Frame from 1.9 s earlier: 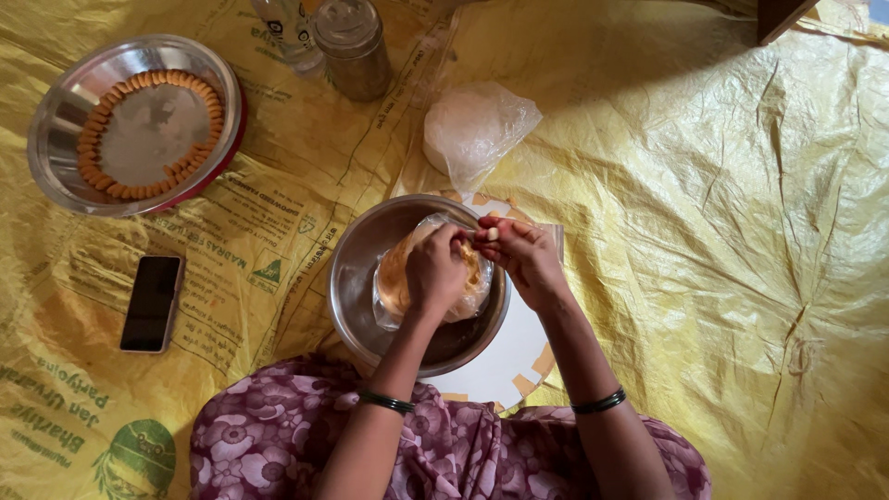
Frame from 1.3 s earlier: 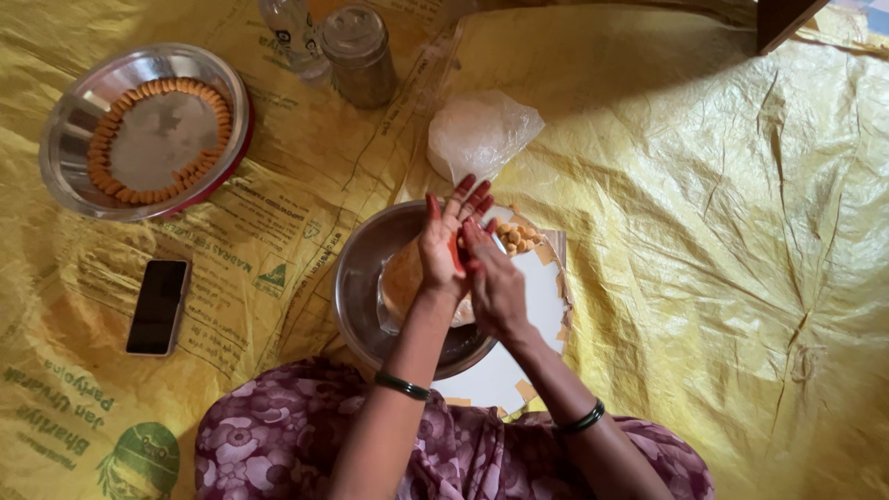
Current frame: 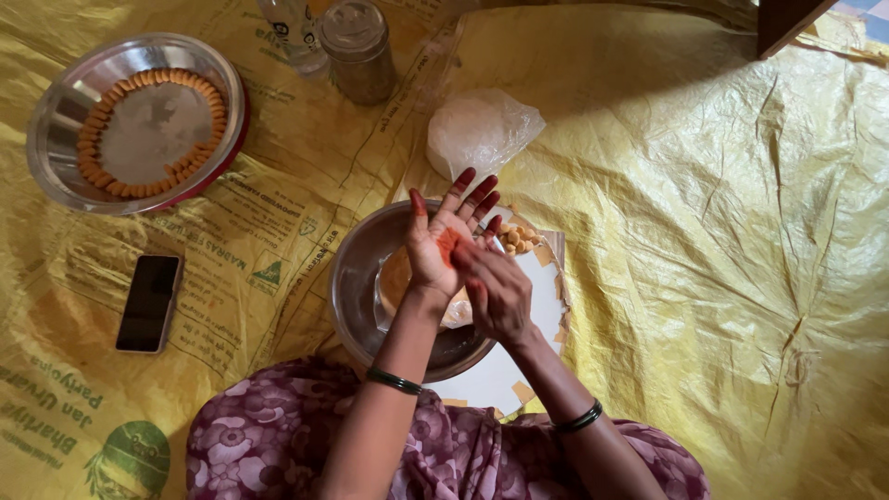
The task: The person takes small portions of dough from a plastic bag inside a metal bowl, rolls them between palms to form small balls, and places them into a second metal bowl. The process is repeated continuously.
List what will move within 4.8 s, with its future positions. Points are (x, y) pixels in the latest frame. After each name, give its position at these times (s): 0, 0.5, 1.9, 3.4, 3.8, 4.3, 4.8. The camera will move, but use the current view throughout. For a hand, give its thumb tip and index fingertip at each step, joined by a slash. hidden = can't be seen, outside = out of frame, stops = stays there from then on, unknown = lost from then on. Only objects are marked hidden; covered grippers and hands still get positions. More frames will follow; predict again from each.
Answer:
right hand: (469, 273)/(452, 248) (453, 287)/(451, 242) (467, 284)/(470, 231) (465, 286)/(450, 246) (472, 271)/(465, 239) (463, 289)/(446, 248) (471, 274)/(465, 236)

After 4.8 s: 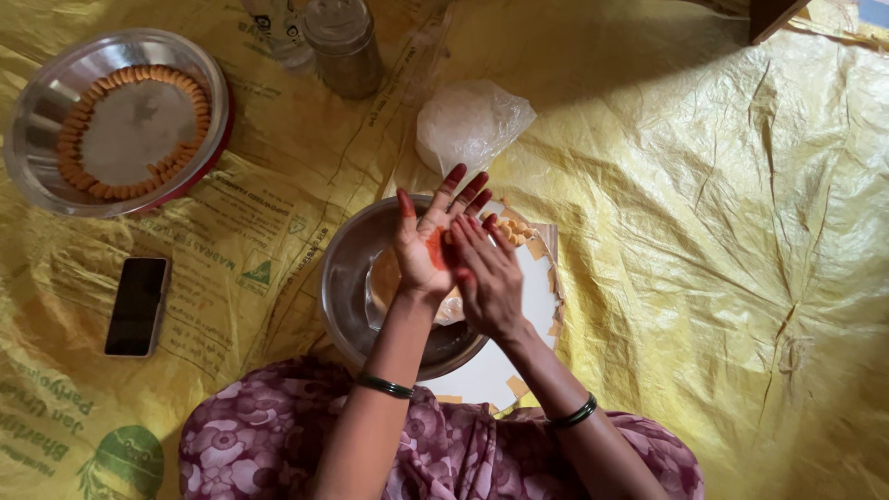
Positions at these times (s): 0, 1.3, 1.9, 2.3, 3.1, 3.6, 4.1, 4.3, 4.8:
left hand: (393, 191)/(464, 167) (389, 189)/(465, 166) (464, 241)/(465, 217) (449, 252)/(448, 228) (438, 244)/(448, 228) stops
right hand: (463, 269)/(456, 230) (469, 242)/(462, 222) (532, 216)/(529, 206) (530, 231)/(528, 220) (466, 245)/(457, 234) (450, 257)/(450, 247) (451, 256)/(449, 242) (454, 259)/(449, 239) (455, 259)/(455, 244)

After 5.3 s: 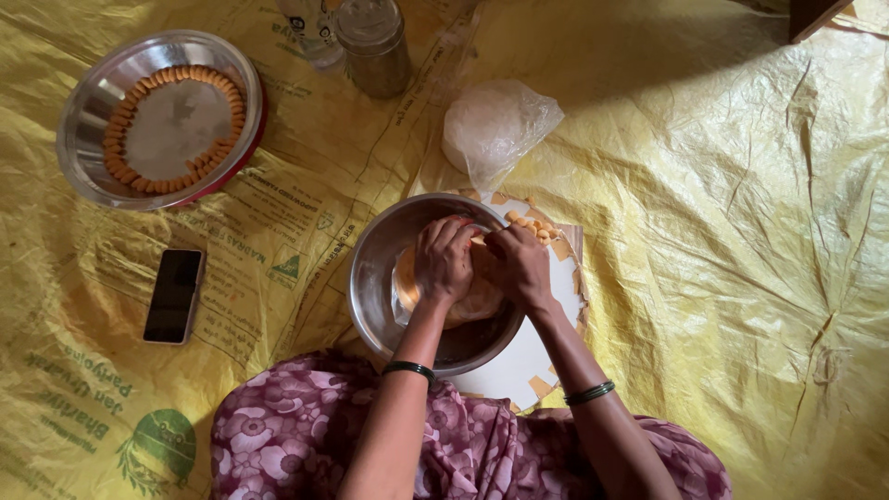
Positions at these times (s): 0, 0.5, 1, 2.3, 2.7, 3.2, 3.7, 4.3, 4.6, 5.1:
right hand: (485, 248)/(491, 239) (517, 226)/(511, 218) (520, 223)/(510, 219) (515, 227)/(508, 212) (506, 235)/(502, 222) (514, 229)/(504, 217) (515, 232)/(509, 220) (518, 232)/(515, 223) (517, 230)/(510, 220) (513, 229)/(510, 215)

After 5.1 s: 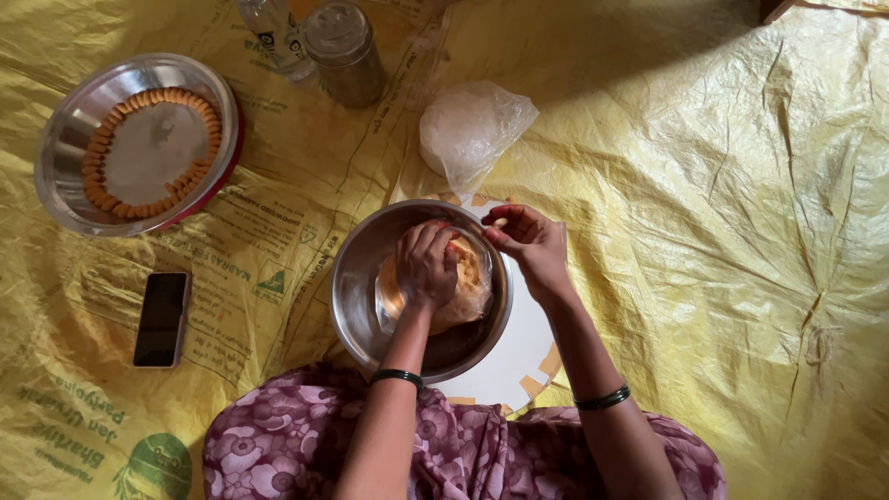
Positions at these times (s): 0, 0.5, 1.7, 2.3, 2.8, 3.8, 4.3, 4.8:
small piece of yellow dough: (499, 222) hidden (494, 232) (482, 231) (476, 232) (461, 232) hidden hidden
left hand: (450, 246)/(451, 234) (450, 247)/(452, 234) (450, 247)/(455, 233) (454, 235)/(455, 226) (413, 192)/(468, 159) (403, 183)/(476, 148) (418, 184)/(490, 154) (419, 184)/(488, 156)
right hand: (495, 229)/(491, 216) (497, 228)/(491, 217) (496, 230)/(492, 221) (495, 229)/(486, 220) (462, 271)/(455, 233) (474, 273)/(466, 232) (471, 279)/(461, 238) (475, 265)/(472, 225)

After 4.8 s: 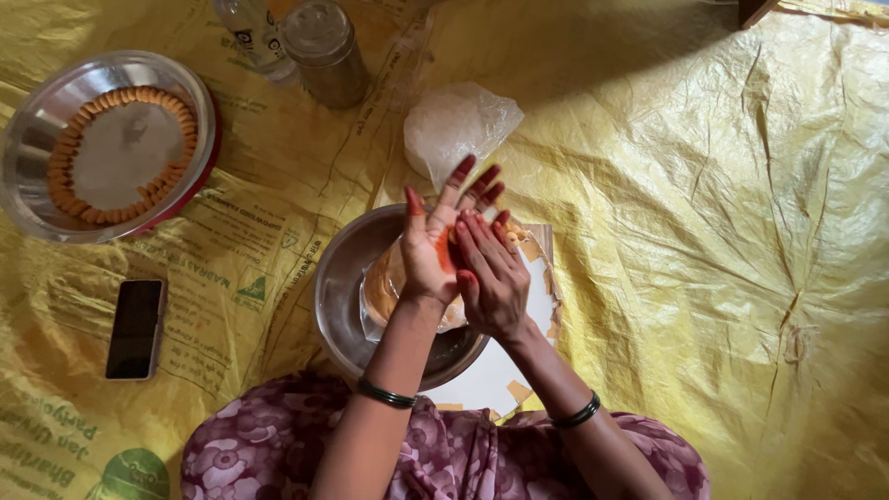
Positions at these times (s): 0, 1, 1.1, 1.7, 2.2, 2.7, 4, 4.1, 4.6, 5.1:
left hand: (404, 188)/(475, 159) (397, 192)/(469, 163) (405, 190)/(476, 166) (394, 191)/(467, 162) (392, 190)/(466, 162) (386, 189)/(462, 158) (450, 204)/(457, 187) (456, 231)/(453, 210) (436, 261)/(437, 242) (433, 260)/(437, 243)
right hand: (463, 270)/(459, 229) (466, 272)/(459, 230) (463, 283)/(453, 235) (462, 271)/(456, 228) (455, 287)/(442, 245) (459, 269)/(454, 229) (495, 225)/(494, 215) (519, 224)/(520, 208) (527, 245)/(524, 236) (516, 237)/(508, 229)

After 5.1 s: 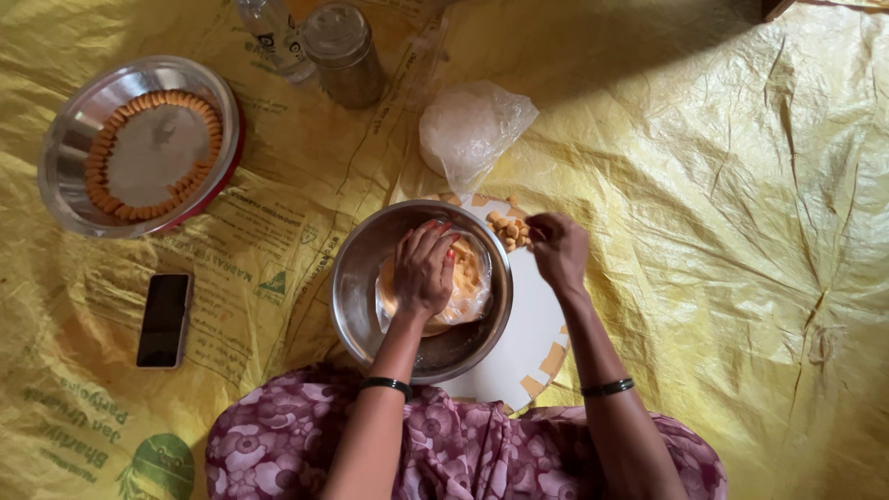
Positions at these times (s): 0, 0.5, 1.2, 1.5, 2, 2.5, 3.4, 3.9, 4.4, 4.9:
right hand: (533, 231)/(526, 223) (468, 263)/(467, 252) (458, 257)/(466, 245) (465, 268)/(460, 253) (463, 265)/(464, 250) (477, 265)/(465, 249) (482, 242)/(476, 234) (484, 243)/(476, 235) (484, 242)/(478, 230) (492, 239)/(477, 228)

